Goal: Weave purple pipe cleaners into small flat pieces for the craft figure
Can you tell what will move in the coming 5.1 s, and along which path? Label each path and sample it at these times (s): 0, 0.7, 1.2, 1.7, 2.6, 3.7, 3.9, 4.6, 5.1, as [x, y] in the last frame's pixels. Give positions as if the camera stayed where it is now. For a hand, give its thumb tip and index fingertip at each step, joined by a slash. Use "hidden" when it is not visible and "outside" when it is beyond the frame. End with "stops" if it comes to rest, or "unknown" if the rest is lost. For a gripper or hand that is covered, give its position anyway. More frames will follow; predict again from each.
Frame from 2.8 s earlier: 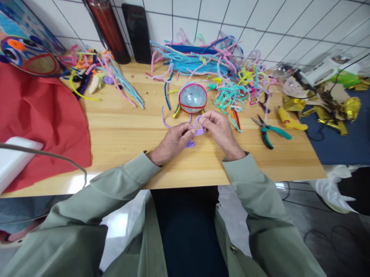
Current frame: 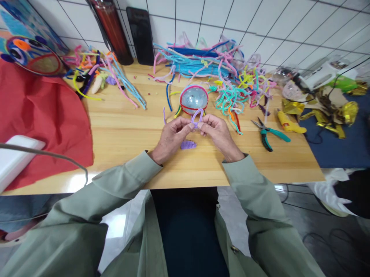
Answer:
partly woven purple pipe cleaner loop: [197, 120] [197, 121] [198, 126] [198, 121] [199, 126] [197, 118] [193, 115] [172, 114] [148, 100]
long purple pipe cleaner: [165, 121] [165, 121] [165, 121] [165, 121] [165, 121] [165, 121] [165, 121] [165, 121] [141, 123]
left hand: [197, 125]/[193, 129] [197, 125]/[191, 131] [196, 130]/[192, 135] [195, 121]/[190, 129] [201, 128]/[194, 135] [199, 121]/[195, 128] [193, 118]/[193, 126] [174, 112]/[170, 124] [148, 101]/[152, 105]
right hand: [196, 123]/[201, 127] [196, 123]/[200, 128] [201, 116]/[203, 123] [195, 123]/[201, 129] [205, 114]/[205, 122] [194, 122]/[198, 128] [198, 120]/[201, 123] [199, 127]/[200, 132] [182, 129]/[182, 127]

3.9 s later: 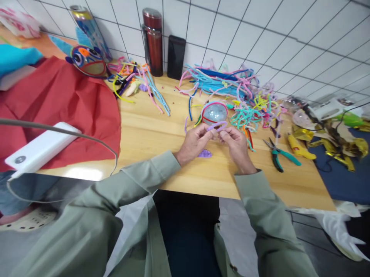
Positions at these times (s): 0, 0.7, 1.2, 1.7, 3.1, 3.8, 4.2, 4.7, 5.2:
partly woven purple pipe cleaner loop: [216, 128] [200, 124] [177, 109] [176, 110] [194, 135] [201, 125] [206, 125] [207, 121] [207, 111]
long purple pipe cleaner: [186, 128] [186, 128] [189, 133] [187, 129] [209, 128] [228, 130] [219, 126] hidden hidden
clear ball figure with red trim and yellow legs: [214, 114] [214, 114] [214, 114] [214, 114] [214, 114] [214, 114] [214, 113] [217, 109] [217, 101]
left hand: [217, 131]/[214, 138] [203, 123]/[195, 132] [179, 110]/[179, 113] [179, 113]/[178, 115] [189, 131]/[192, 130] [201, 126]/[202, 128] [205, 125]/[209, 125] [208, 120]/[210, 122] [209, 110]/[209, 114]
right hand: [220, 133]/[220, 136] [216, 139]/[216, 144] [201, 138]/[200, 136] [186, 134]/[187, 134] [197, 133]/[199, 134] [221, 132]/[227, 134] [216, 127]/[220, 128] [218, 122]/[220, 123] [219, 114]/[220, 116]

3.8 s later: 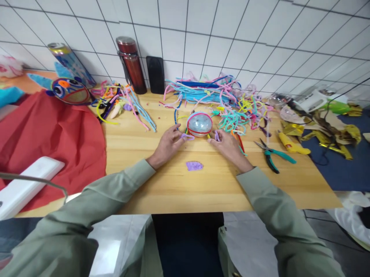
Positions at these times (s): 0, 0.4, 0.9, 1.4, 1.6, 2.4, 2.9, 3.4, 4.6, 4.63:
partly woven purple pipe cleaner loop: [187, 137] [194, 134] [194, 130] [193, 120] [193, 119] [193, 113] [193, 106] [192, 107] [190, 102] [190, 103]
long purple pipe cleaner: [216, 136] [207, 133] hidden hidden hidden hidden hidden [205, 126] [209, 133] [208, 133]
clear ball figure with red trim and yellow legs: [199, 124] [200, 121] [202, 117] [201, 109] [200, 108] [200, 102] stops
left hand: [187, 138]/[188, 139] [192, 135]/[197, 134] [194, 129]/[197, 130] [194, 119]/[195, 123] [196, 118]/[197, 120] [193, 112]/[191, 116] [197, 106]/[195, 109] [194, 111]/[194, 110] [193, 103]/[190, 108] [193, 103]/[190, 110]
right hand: [210, 139]/[215, 140] [205, 135]/[208, 135] [206, 129]/[208, 130] [206, 121]/[207, 122] [205, 119]/[207, 120] [206, 116]/[208, 114] [209, 106]/[206, 109] [206, 106]/[203, 107] [209, 130]/[205, 127] [210, 130]/[205, 128]

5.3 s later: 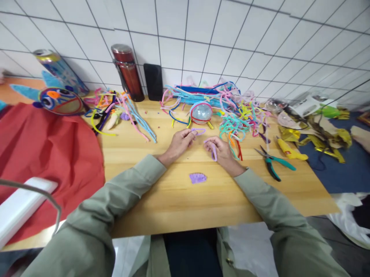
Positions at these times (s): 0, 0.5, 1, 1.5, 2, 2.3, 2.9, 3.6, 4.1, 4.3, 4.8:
partly woven purple pipe cleaner loop: [198, 132] [195, 130] [199, 137] [199, 136] [199, 135] [200, 136] [201, 137] [202, 142] [200, 139] [201, 136] [202, 135]
left hand: [198, 131]/[194, 139] [196, 128]/[193, 137] [203, 140]/[200, 140] [200, 136]/[197, 137] [200, 136]/[195, 139] [201, 137]/[196, 138] [201, 138]/[197, 138] [201, 141]/[203, 136] [200, 137]/[194, 138] [199, 135]/[194, 136] [200, 138]/[195, 137]
right hand: [208, 142]/[205, 143] [211, 141]/[209, 142] [208, 138]/[203, 140] [208, 138]/[205, 140] [209, 140]/[210, 142] [208, 139]/[209, 142] [207, 138]/[209, 140] [207, 142]/[209, 143] [209, 137]/[211, 138] [207, 138]/[207, 136] [208, 135]/[210, 138]

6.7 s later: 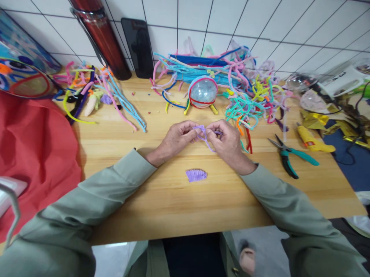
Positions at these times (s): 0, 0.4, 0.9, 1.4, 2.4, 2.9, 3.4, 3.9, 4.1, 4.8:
long purple pipe cleaner: [210, 145] [210, 146] [210, 145] [215, 140] [217, 136] [218, 135] [221, 135] [216, 139] stops
left hand: [204, 130]/[201, 133] [205, 133]/[199, 134] [203, 127]/[198, 131] [200, 123]/[197, 128] [206, 130]/[199, 135] stops
right hand: [208, 130]/[209, 134] [207, 132]/[207, 135] [206, 131]/[208, 134] [211, 126]/[210, 128] [201, 132]/[206, 135] [200, 131]/[205, 135] [203, 131]/[208, 131] stops

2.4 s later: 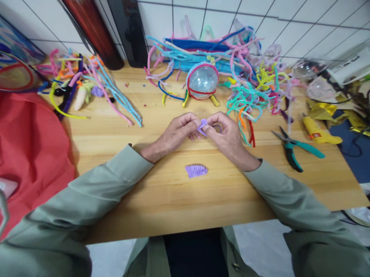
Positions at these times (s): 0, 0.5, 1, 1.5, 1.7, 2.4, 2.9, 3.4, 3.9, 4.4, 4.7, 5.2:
long purple pipe cleaner: [219, 129] [219, 128] [222, 128] [217, 133] [218, 133] [217, 133] [216, 133] [215, 134] [211, 131] [217, 134] stops
left hand: [206, 122]/[198, 128] [207, 123]/[200, 129] [207, 124]/[201, 128] [205, 123]/[200, 123] [208, 126]/[201, 126] [205, 124]/[201, 125] [204, 124]/[200, 121] [204, 129]/[203, 125] [203, 129]/[200, 128] [198, 127]/[195, 127] [195, 127]/[193, 126] [191, 129]/[189, 129]
right hand: [201, 125]/[207, 128] [200, 124]/[206, 128] [203, 124]/[208, 124] [204, 124]/[204, 125] [205, 123]/[205, 125] [205, 125]/[206, 126] [204, 126]/[205, 128] [206, 124]/[206, 126] [203, 125]/[203, 127] [275, 121]/[274, 120] [301, 124]/[300, 123] [319, 134]/[310, 124]

